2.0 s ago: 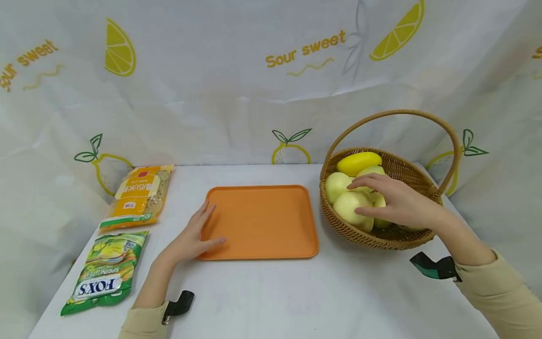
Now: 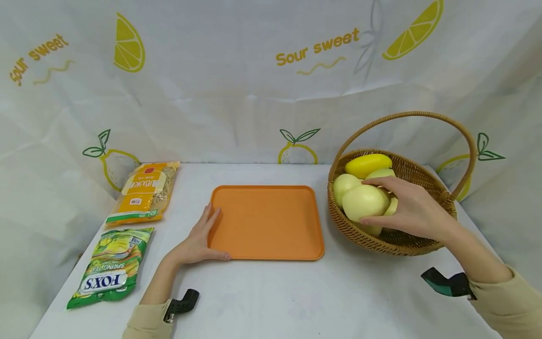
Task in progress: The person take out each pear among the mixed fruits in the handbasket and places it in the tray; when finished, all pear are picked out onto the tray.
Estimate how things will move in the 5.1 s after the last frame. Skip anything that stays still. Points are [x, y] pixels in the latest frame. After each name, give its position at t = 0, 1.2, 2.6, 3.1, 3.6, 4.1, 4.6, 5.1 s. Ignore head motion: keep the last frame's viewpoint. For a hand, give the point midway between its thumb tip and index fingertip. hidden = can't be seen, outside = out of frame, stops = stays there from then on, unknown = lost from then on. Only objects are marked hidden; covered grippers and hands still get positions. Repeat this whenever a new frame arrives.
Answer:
pale yellow-green pear: [364, 203] [296, 204] [251, 198] [235, 193] [229, 191] stops
right hand: [370, 204] [307, 196] [253, 198] [240, 192] stops

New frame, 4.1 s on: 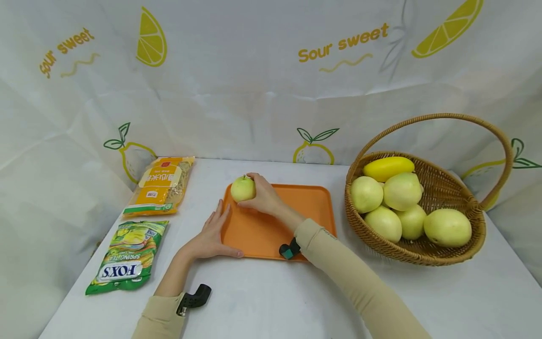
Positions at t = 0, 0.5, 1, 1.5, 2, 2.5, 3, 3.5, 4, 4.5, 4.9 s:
right hand: [248, 189] [248, 190] [250, 189] [261, 190] [276, 205] [303, 210] [344, 205] [372, 194] [368, 193] [370, 197] [377, 197]

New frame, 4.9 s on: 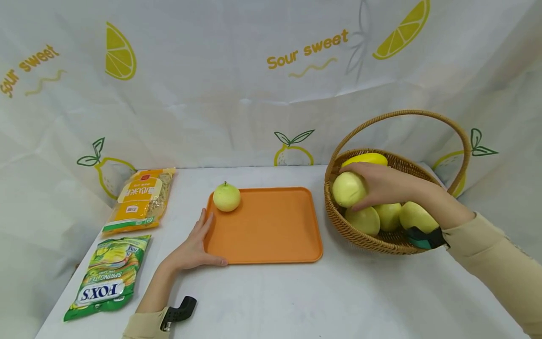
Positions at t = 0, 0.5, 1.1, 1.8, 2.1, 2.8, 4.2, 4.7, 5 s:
pale yellow-green pear: [349, 189] [352, 186] [334, 190] [294, 208] [285, 211] [275, 209] [262, 198] stops
right hand: [353, 193] [356, 186] [340, 187] [297, 201] [288, 207] [278, 208] [267, 195] stops

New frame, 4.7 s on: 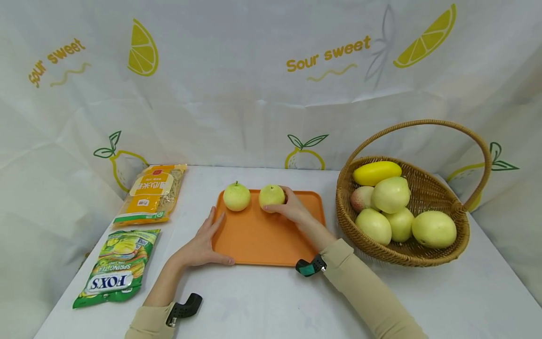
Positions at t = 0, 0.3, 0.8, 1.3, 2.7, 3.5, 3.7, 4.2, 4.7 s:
right hand: [277, 197] [276, 197] [279, 200] [281, 200] [303, 219] [338, 223] [351, 217] [383, 197] [400, 182]

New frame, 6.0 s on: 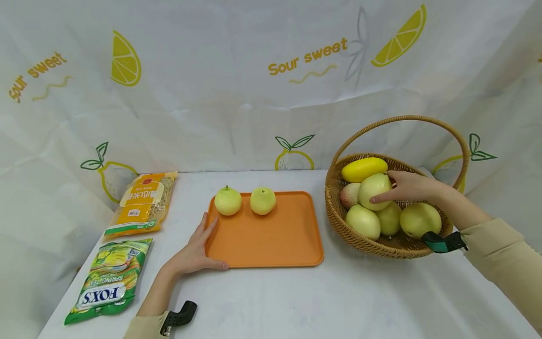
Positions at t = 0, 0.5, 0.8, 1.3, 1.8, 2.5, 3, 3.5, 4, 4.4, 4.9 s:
pale yellow-green pear: [375, 191] [374, 190] [372, 188] [370, 191] [361, 200] [340, 201] [317, 207] [299, 214] [293, 212] [293, 209] [294, 204]
right hand: [383, 189] [382, 186] [380, 185] [380, 187] [369, 199] [345, 196] [322, 205] [304, 213] [298, 210] [298, 206] [300, 201]

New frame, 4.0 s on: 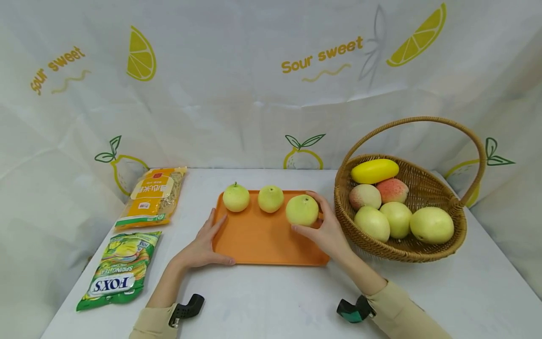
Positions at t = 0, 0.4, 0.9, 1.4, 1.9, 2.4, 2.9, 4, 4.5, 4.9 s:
pale yellow-green pear: [302, 211] [302, 208] [303, 203] stops
right hand: [306, 210] [306, 205] [309, 201] [309, 198] [311, 198] [312, 198] [311, 205] [320, 227] [360, 213] [375, 212]

